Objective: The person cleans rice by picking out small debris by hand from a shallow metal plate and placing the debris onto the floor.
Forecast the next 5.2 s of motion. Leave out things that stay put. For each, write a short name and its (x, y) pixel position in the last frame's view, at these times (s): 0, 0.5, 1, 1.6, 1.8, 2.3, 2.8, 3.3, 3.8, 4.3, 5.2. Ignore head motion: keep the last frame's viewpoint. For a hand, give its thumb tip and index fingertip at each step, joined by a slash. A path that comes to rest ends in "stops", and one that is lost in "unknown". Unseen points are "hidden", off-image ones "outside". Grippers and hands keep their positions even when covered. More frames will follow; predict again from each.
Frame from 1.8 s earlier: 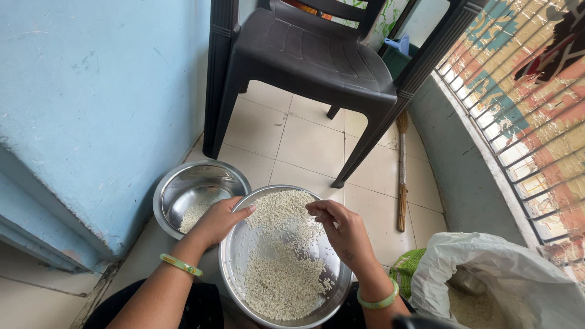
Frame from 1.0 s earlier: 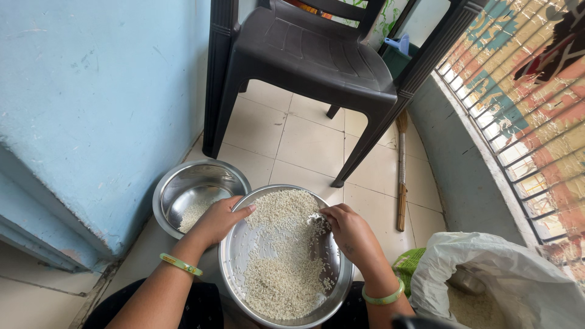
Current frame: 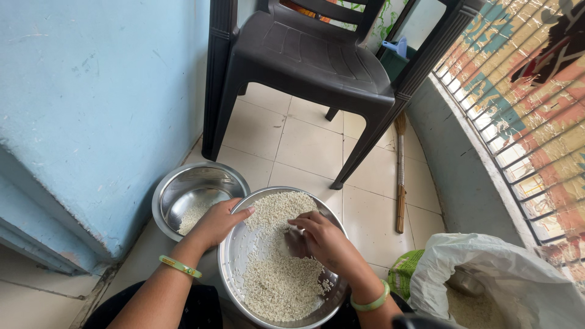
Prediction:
right hand: (300, 237)/(287, 227) (294, 242)/(277, 230) (300, 235)/(283, 225) (325, 224)/(315, 212) (324, 223)/(315, 210) (325, 219)/(315, 206) (325, 218)/(317, 210) (311, 273)/(285, 264) (309, 257)/(297, 250) (308, 255)/(290, 243) (299, 229)/(287, 207)

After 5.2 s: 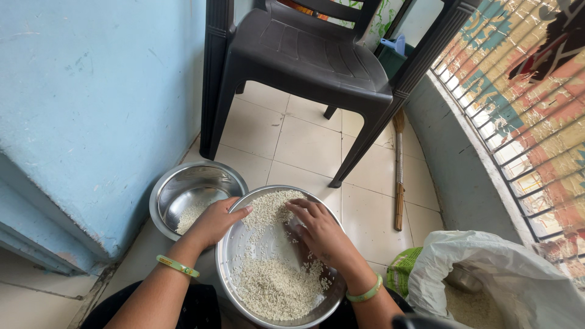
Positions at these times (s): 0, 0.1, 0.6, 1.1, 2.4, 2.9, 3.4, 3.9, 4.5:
right hand: (298, 226)/(285, 205) (293, 233)/(283, 216) (309, 220)/(304, 213) (317, 219)/(311, 213) (293, 246)/(276, 240) (325, 208)/(312, 195) (318, 216)/(300, 204) (320, 212)/(308, 201) (322, 214)/(309, 209)

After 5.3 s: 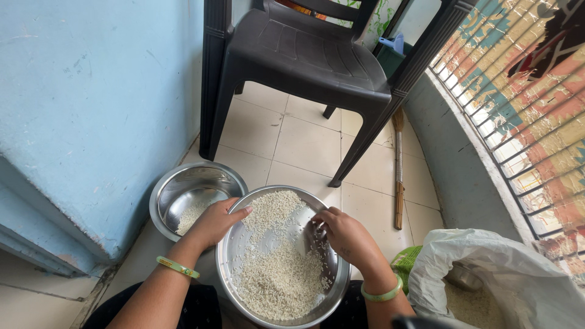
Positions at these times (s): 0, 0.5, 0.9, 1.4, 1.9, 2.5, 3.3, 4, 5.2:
right hand: (325, 228)/(312, 222) (310, 226)/(293, 217) (310, 227)/(304, 221) (306, 226)/(299, 220) (298, 224)/(300, 220) (347, 201)/(350, 198) (298, 264)/(276, 256) (308, 232)/(296, 221) (290, 234)/(280, 224)

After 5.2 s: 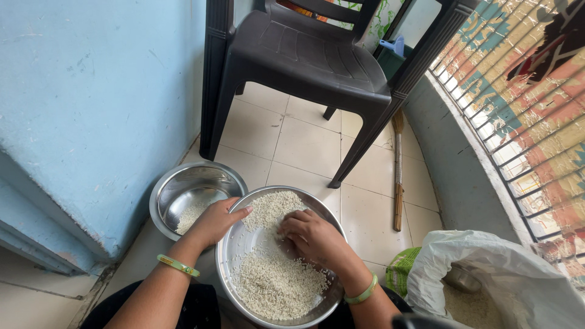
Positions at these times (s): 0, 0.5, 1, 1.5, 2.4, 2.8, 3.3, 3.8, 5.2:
right hand: (290, 234)/(280, 224) (314, 207)/(311, 202) (310, 213)/(306, 208) (315, 216)/(309, 210) (309, 230)/(290, 218) (307, 225)/(291, 211) (297, 255)/(269, 251) (295, 257)/(285, 253) (310, 221)/(305, 217)

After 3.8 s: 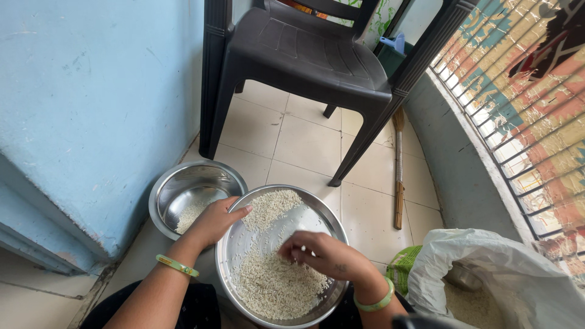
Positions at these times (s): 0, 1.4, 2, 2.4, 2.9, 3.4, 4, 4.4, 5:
left hand: (250, 209)/(249, 209) (251, 203)/(254, 199) stops
right hand: (295, 256)/(285, 253) (310, 221)/(305, 216) (319, 206)/(314, 202) (317, 217)/(304, 203) (324, 220)/(312, 209) (307, 226)/(294, 215) (310, 227)/(298, 214) (294, 240)/(281, 230) (279, 237)/(265, 225)

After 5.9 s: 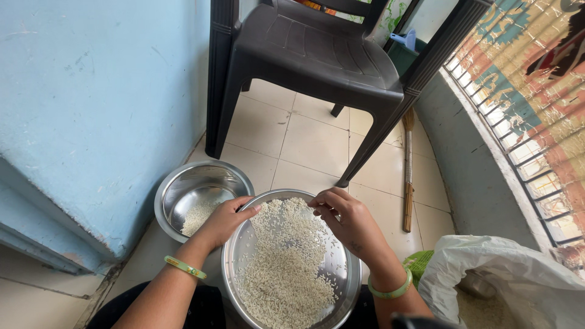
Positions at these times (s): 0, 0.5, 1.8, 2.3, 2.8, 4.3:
right hand: (317, 209)/(312, 205) (312, 212)/(309, 207) (313, 208)/(315, 206) (360, 201)/(367, 205) (307, 214)/(308, 211) (340, 194)/(339, 191)

